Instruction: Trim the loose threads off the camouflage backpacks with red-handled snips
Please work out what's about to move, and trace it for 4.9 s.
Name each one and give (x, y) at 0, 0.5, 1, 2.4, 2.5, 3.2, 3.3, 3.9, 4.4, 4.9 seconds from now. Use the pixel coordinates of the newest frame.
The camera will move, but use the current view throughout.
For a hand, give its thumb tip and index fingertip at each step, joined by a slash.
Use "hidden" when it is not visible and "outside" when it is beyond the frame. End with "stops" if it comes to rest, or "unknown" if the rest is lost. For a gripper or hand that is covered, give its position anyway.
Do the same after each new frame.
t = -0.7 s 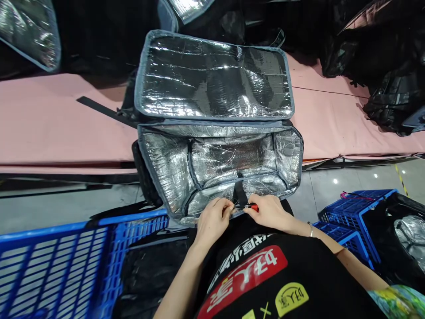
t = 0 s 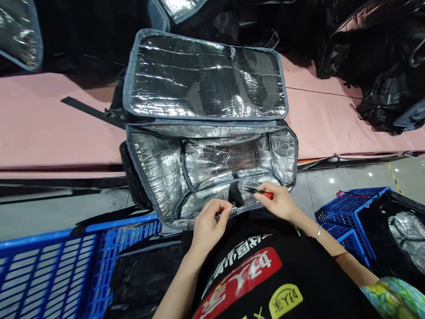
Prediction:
red-handled thread snips: (262, 192) (289, 199) (264, 206) (260, 206) (263, 204) (263, 205) (263, 204) (259, 179) (251, 186) (248, 185)
left hand: (230, 208)/(230, 213) (261, 209)/(264, 203) (240, 193)/(242, 197) (244, 205)/(246, 209) (244, 205)/(246, 209) (245, 205)/(247, 210) (245, 205)/(247, 210) (232, 194)/(226, 192) (237, 193)/(231, 188) (239, 193)/(232, 188)
right hand: (257, 195)/(259, 194) (285, 200)/(286, 195) (263, 210)/(263, 204) (267, 205)/(262, 207) (266, 204)/(262, 205) (261, 208)/(263, 204) (261, 207)/(262, 204) (257, 182)/(255, 179) (249, 188)/(249, 185) (248, 185)/(247, 185)

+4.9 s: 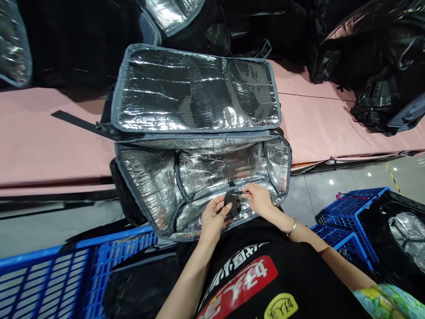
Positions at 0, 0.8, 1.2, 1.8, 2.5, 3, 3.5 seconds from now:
red-handled thread snips: (244, 194) (241, 198) (245, 213) (238, 186) (238, 186) (240, 187) (236, 195)
left hand: (234, 204)/(228, 198) (232, 203)/(232, 193) (226, 191)/(225, 198) (224, 193)/(223, 196) (226, 194)/(225, 197) (225, 193)/(225, 196) (231, 200)/(230, 198)
right hand: (244, 194)/(243, 193) (233, 194)/(234, 195) (237, 216)/(235, 217) (240, 188)/(238, 184) (240, 188)/(237, 186) (240, 188)/(237, 186) (229, 201)/(232, 195)

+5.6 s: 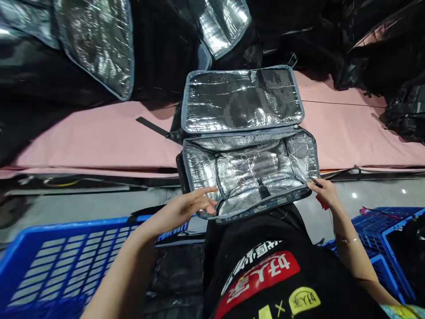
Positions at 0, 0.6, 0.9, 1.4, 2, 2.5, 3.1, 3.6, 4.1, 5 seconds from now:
camouflage backpack with silver foil lining: (246, 142) (243, 145) (245, 155) (249, 157) (246, 160) (244, 159) (247, 160) (250, 152) stops
red-handled thread snips: (319, 191) (304, 182) (286, 167) (283, 168) (281, 169) (286, 171) (277, 171) (279, 152) (276, 141) (263, 143)
left hand: (211, 206)/(220, 190) (239, 129)/(247, 141) (249, 154)/(255, 162) (259, 156)/(261, 162) (259, 160)/(261, 165) (259, 160)/(260, 166) (260, 161)/(261, 166) (254, 152)/(257, 157) (245, 139)/(246, 142) (246, 140)/(239, 145)
right hand: (308, 182)/(311, 189) (295, 170)/(291, 177) (277, 154)/(274, 162) unknown

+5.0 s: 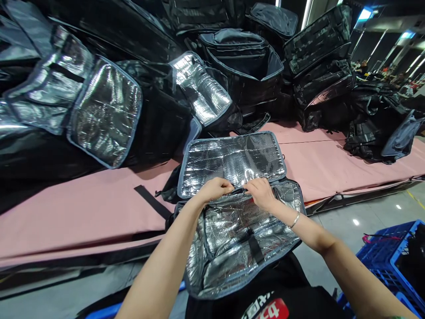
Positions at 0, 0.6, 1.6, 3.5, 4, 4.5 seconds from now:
camouflage backpack with silver foil lining: (236, 198) (236, 199) (238, 200) (231, 218) (228, 218) (232, 212)
red-handled thread snips: (248, 189) (264, 184) (262, 195) (290, 199) (289, 201) (275, 190)
left hand: (232, 190)/(226, 195) (173, 195)/(178, 195) (188, 197)/(185, 202) (199, 226)/(195, 229) unknown
right hand: (245, 190)/(244, 188) (262, 186)/(259, 180) (264, 190)/(255, 192) (267, 203)/(261, 205) (287, 193)/(278, 195) (279, 192)/(270, 191)

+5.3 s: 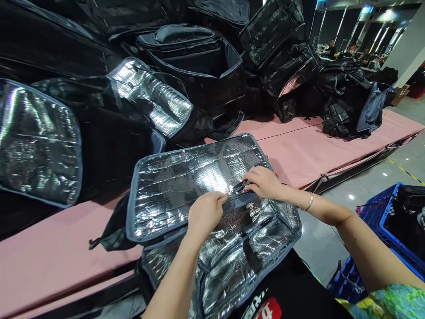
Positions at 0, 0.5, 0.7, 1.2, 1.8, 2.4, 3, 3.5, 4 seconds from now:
red-handled thread snips: (246, 183) (262, 181) (264, 181) (243, 187) (240, 190) (246, 188) (248, 179) (252, 190) (257, 208)
left hand: (224, 196)/(226, 201) (225, 195)/(226, 200) (225, 196)/(227, 201) (227, 199)/(229, 202) (224, 199)/(227, 203) (226, 199)/(229, 201) (225, 199)/(228, 203) (229, 203)/(231, 202) (230, 213)/(235, 213)
right hand: (243, 188)/(243, 182) (248, 188)/(244, 192) (249, 189)/(247, 193) (245, 190)/(243, 187) (237, 193)/(236, 191) (247, 190)/(245, 187) (241, 189)/(244, 190) (250, 194)/(251, 188) (252, 211)/(251, 205)

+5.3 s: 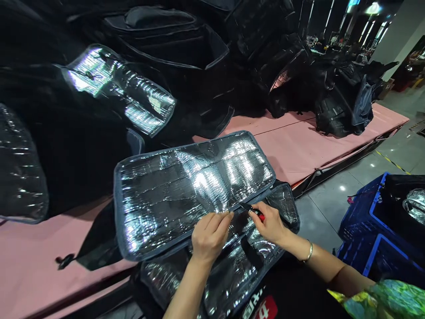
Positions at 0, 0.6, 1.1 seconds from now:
red-handled thread snips: (256, 213) (248, 216) (287, 186)
right hand: (252, 213)/(250, 211) (245, 218)/(243, 215) (284, 178)/(281, 177)

